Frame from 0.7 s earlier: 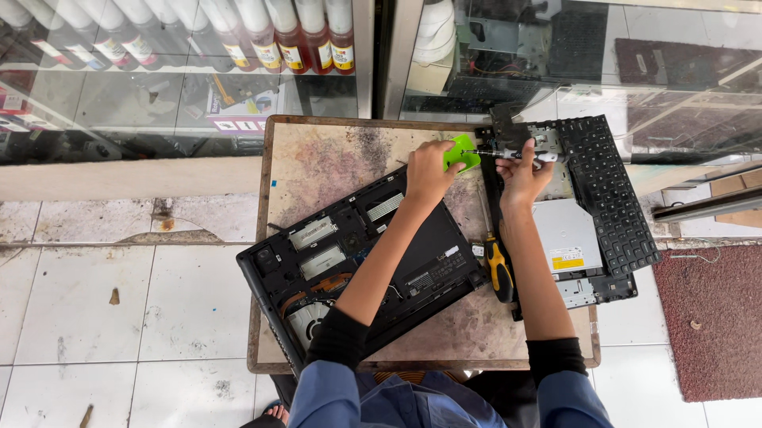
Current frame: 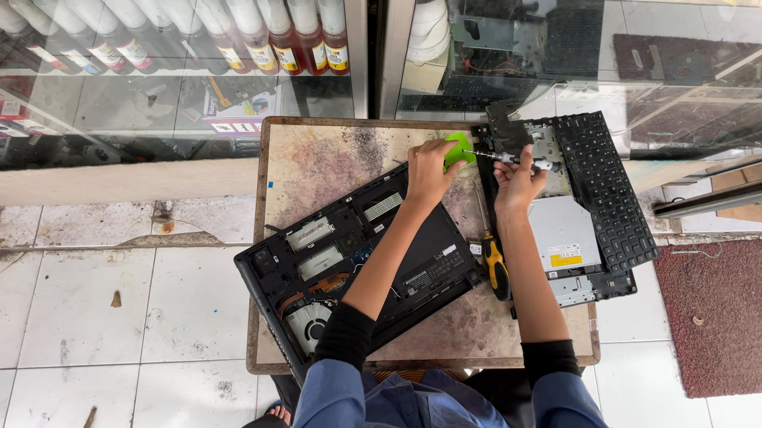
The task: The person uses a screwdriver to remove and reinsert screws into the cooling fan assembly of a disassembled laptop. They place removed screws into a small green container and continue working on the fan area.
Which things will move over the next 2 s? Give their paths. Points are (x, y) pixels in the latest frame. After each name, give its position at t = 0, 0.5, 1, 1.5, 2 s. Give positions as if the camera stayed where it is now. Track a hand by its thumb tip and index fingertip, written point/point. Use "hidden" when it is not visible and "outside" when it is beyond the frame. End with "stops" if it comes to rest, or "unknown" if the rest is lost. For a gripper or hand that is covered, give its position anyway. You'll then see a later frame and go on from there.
silver and black precision screwdriver: (519, 162) (508, 234) (451, 339) (464, 365) (407, 388)
left hand: (461, 161)/(457, 143) (426, 236)/(435, 227) (367, 320)/(374, 317) (383, 334)/(391, 324) (363, 326)/(372, 319)
right hand: (530, 147)/(529, 163) (520, 227)/(521, 233) (454, 336)/(470, 335) (485, 372)/(493, 367) (406, 407)/(414, 398)

